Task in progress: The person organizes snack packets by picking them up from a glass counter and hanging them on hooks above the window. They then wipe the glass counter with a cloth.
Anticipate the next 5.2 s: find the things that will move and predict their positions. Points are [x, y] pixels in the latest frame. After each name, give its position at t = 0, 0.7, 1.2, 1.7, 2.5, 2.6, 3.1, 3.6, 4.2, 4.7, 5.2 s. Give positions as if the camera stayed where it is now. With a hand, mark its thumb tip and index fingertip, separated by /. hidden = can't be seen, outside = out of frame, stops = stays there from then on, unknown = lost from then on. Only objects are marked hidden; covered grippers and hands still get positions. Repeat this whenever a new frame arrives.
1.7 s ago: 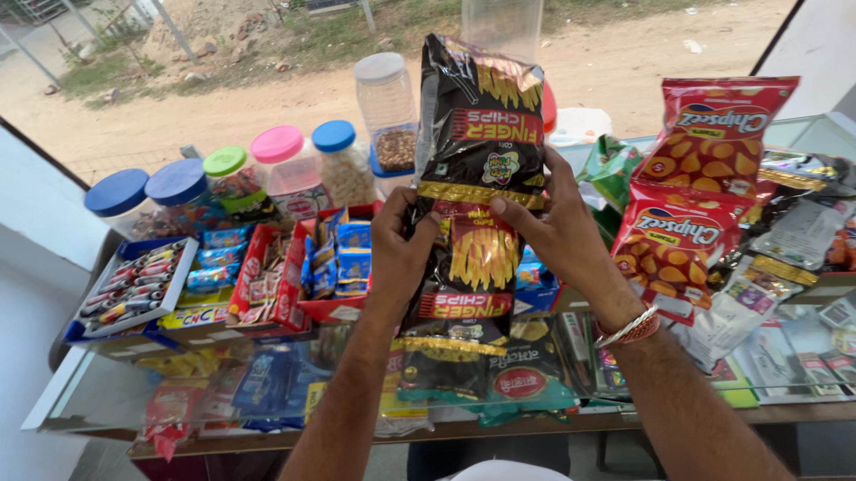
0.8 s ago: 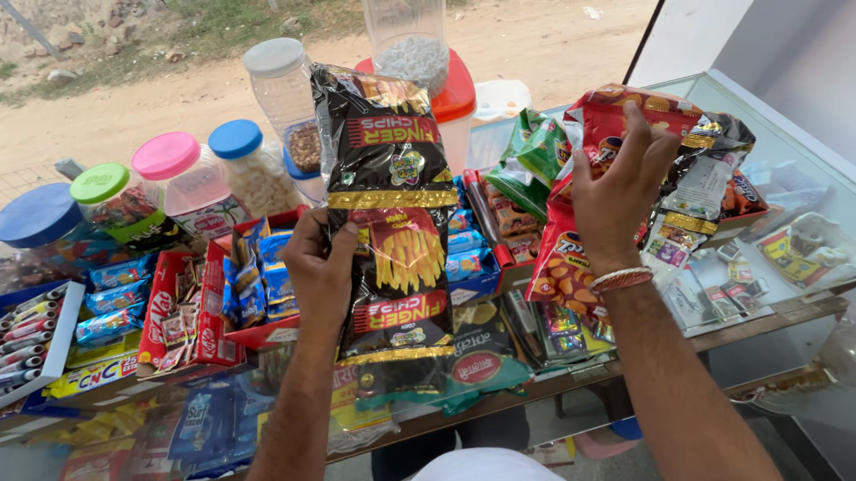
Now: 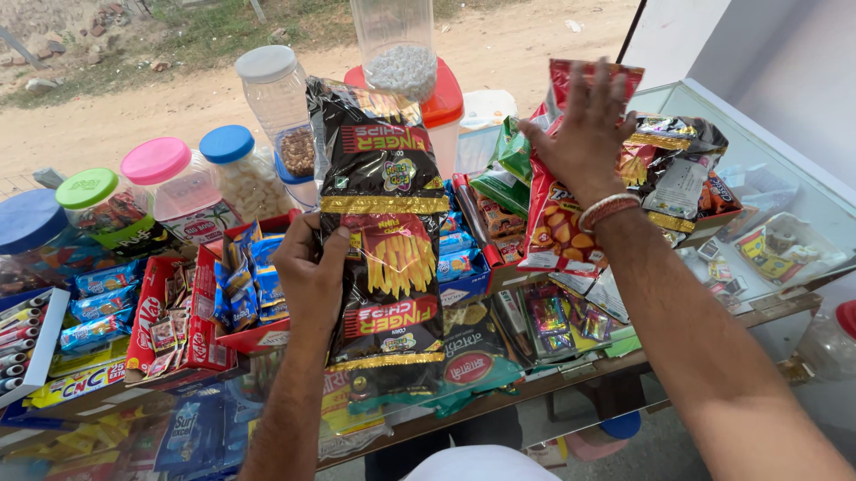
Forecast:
black Finger Chips packet strip: [383, 222] [411, 217] [415, 221] [396, 224] [416, 220] [418, 219] [420, 206] [419, 100] outside outside outside
red Chipseez packet strip: [575, 174] [585, 163] [571, 209] [568, 125] [563, 200] [558, 204] [593, 186] [593, 186] [593, 186] [593, 186] hidden
left hand: [342, 228]/[338, 226] [373, 218]/[370, 217] [376, 223]/[374, 222] [356, 229]/[352, 224] [378, 221]/[377, 215] [378, 220]/[377, 217] [384, 215]/[381, 214] [410, 181]/[408, 156] outside outside unknown
right hand: [526, 132]/[580, 68] [573, 88]/[629, 57] [566, 150]/[628, 105] [604, 16]/outside [554, 149]/[622, 99] [555, 154]/[625, 107] [472, 201]/[512, 144] [425, 175]/[489, 57] outside outside outside

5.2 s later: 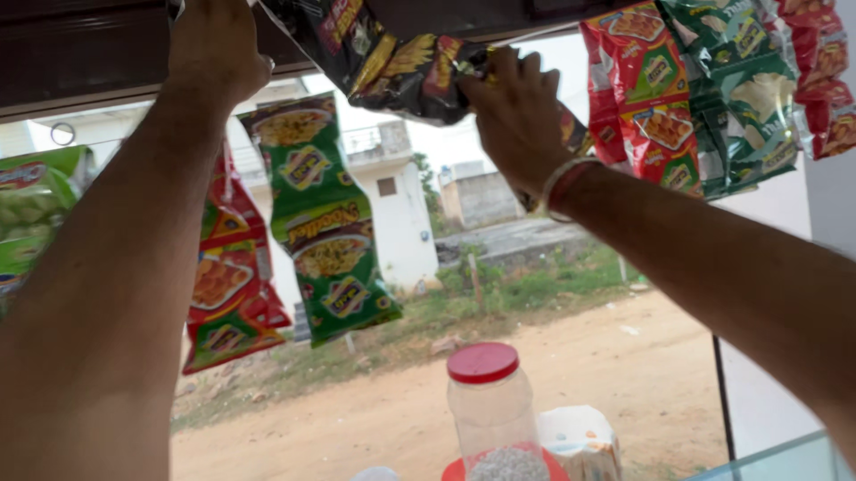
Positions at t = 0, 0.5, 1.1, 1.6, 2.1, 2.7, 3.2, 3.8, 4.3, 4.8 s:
black Finger Chips packet strip: [395, 73] [387, 135] [439, 88] [410, 87] [406, 100] [404, 114] [409, 131] [411, 134] [432, 172] [426, 185]
left hand: [273, 64]/[234, 6] [337, 111]/[304, 102] [382, 73]/[379, 97] outside [378, 18]/[318, 7] [389, 29]/[353, 27] [391, 40]/[371, 43] [383, 55]/[365, 55] [401, 170]/[371, 155] [405, 204]/[393, 204]
right hand: [488, 110]/[470, 89] [439, 126]/[452, 122] [487, 34]/outside [436, 120]/[429, 84] [408, 146]/[413, 112] [408, 122]/[436, 66] [423, 130]/[432, 128] [441, 95]/[435, 111] [459, 152]/[458, 167] [442, 196]/[446, 202]

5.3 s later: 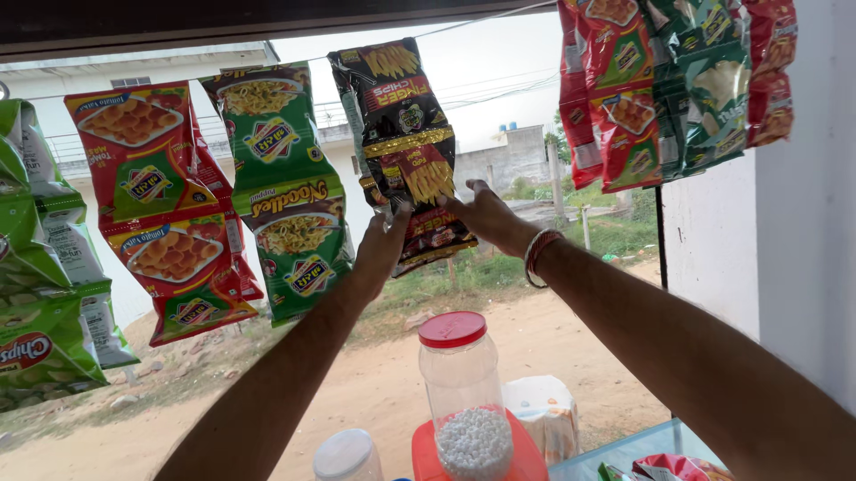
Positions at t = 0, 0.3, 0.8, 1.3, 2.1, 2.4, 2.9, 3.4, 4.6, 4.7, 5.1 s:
black Finger Chips packet strip: [407, 147] [407, 147] [401, 150] [629, 474] stops
red Chipseez packet strip: [675, 469] [675, 469] [675, 469] [675, 469] [675, 469] [675, 469] [675, 469] [675, 469] outside outside outside
left hand: [408, 206]/[398, 217] [448, 261]/[416, 215] [416, 254]/[415, 266] [512, 413]/[487, 340] outside outside outside outside outside outside outside
right hand: [438, 199]/[465, 186] [445, 226]/[448, 193] [462, 245]/[465, 205] [496, 387]/[475, 323] outside outside outside outside outside outside outside

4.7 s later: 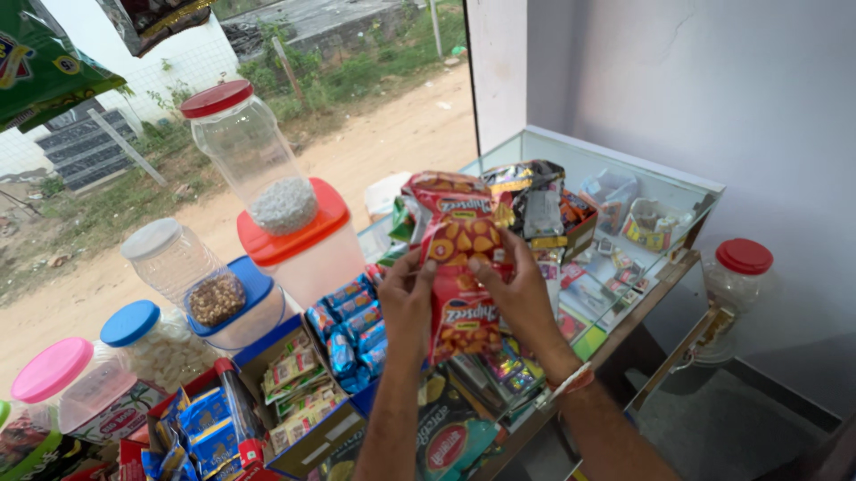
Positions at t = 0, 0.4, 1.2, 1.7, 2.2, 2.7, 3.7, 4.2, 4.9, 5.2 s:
red Chipseez packet strip: [461, 267] [461, 277] [390, 297] [399, 297] [411, 286] [427, 188] [319, 36] outside outside outside
left hand: [431, 264]/[428, 252] [422, 278]/[425, 265] [342, 291]/[344, 273] [361, 297]/[356, 272] [375, 296]/[341, 275] [327, 213]/[300, 192] outside outside outside outside
right hand: [474, 261]/[497, 228] [480, 250]/[473, 238] [388, 282]/[387, 238] [397, 283]/[403, 239] [419, 263]/[412, 225] [469, 121]/[431, 96] [443, 35]/[415, 17] outside outside outside

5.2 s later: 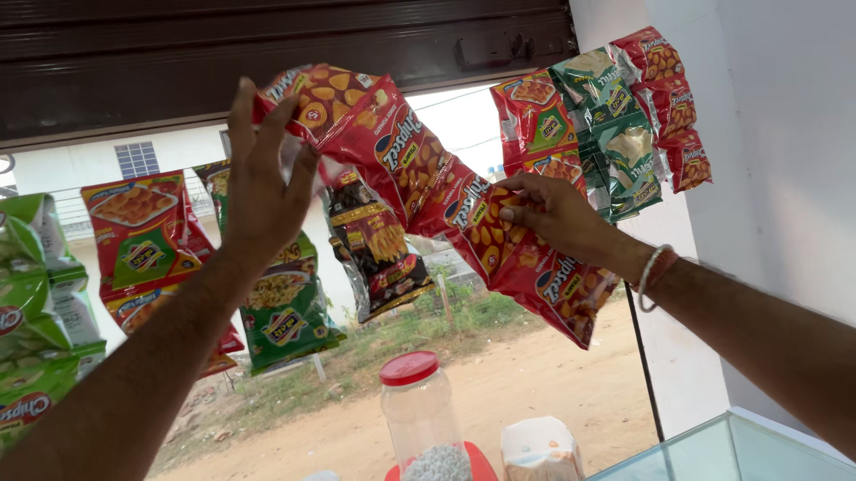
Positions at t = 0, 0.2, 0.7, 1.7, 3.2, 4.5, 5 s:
red Chipseez packet strip: [421, 174] [402, 155] [415, 109] [498, 153] [466, 133] [481, 158] [474, 152]
left hand: [314, 147]/[294, 99] [302, 137]/[293, 86] [316, 101]/[315, 46] [384, 175]/[365, 140] [432, 221]/[423, 199] [443, 210]/[444, 161] [439, 202]/[443, 150]
right hand: [504, 213]/[495, 195] [494, 186]/[486, 178] [483, 136]/[488, 128] [536, 141]/[528, 127] [469, 98]/[468, 101] [475, 169]/[491, 131] [458, 169]/[450, 141]

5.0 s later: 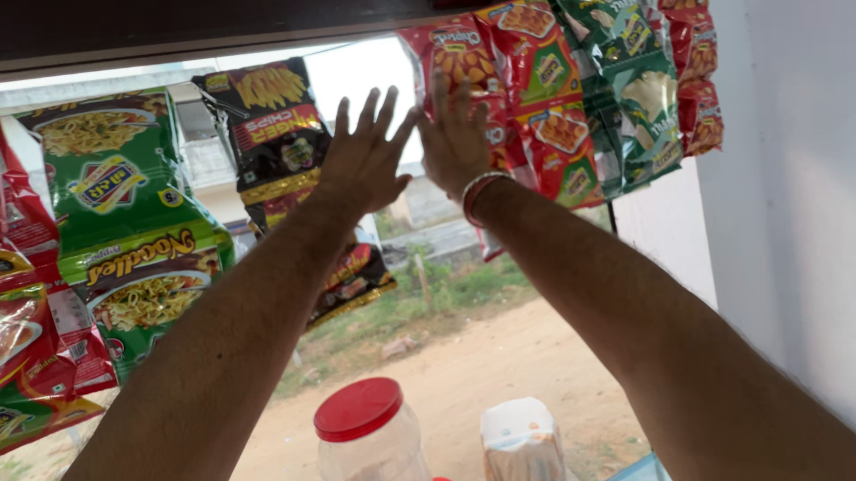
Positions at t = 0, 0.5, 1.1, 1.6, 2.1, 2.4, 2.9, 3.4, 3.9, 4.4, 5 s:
black Finger Chips packet strip: [284, 187] [284, 187] [284, 187] [284, 187] [284, 187] [253, 218] [240, 203] [223, 205] [240, 220] [240, 220] hidden
red Chipseez packet strip: [457, 107] [457, 115] [466, 124] [466, 123] [475, 117] [475, 117] [475, 117] [475, 117] [475, 117] hidden hidden
green Noodles packet strip: [131, 234] [131, 234] [131, 234] [131, 234] [131, 234] [109, 260] [119, 264] [111, 263] [76, 283] [76, 283] hidden
left hand: [409, 183]/[412, 109] [385, 192]/[384, 132] [370, 199]/[366, 145] [357, 202]/[342, 174] [334, 184]/[319, 139] [223, 164]/[202, 135] [171, 224]/[113, 165] [167, 220]/[129, 152] [229, 244]/[202, 175] outside/[473, 472] outside
right hand: [434, 135]/[422, 96] [461, 124]/[443, 79] [476, 101]/[462, 55] [463, 146]/[452, 108] [380, 185]/[373, 139] [295, 186]/[323, 143] [280, 175]/[277, 122] [259, 180]/[248, 125] [279, 223]/[281, 153] outside/[479, 470] outside

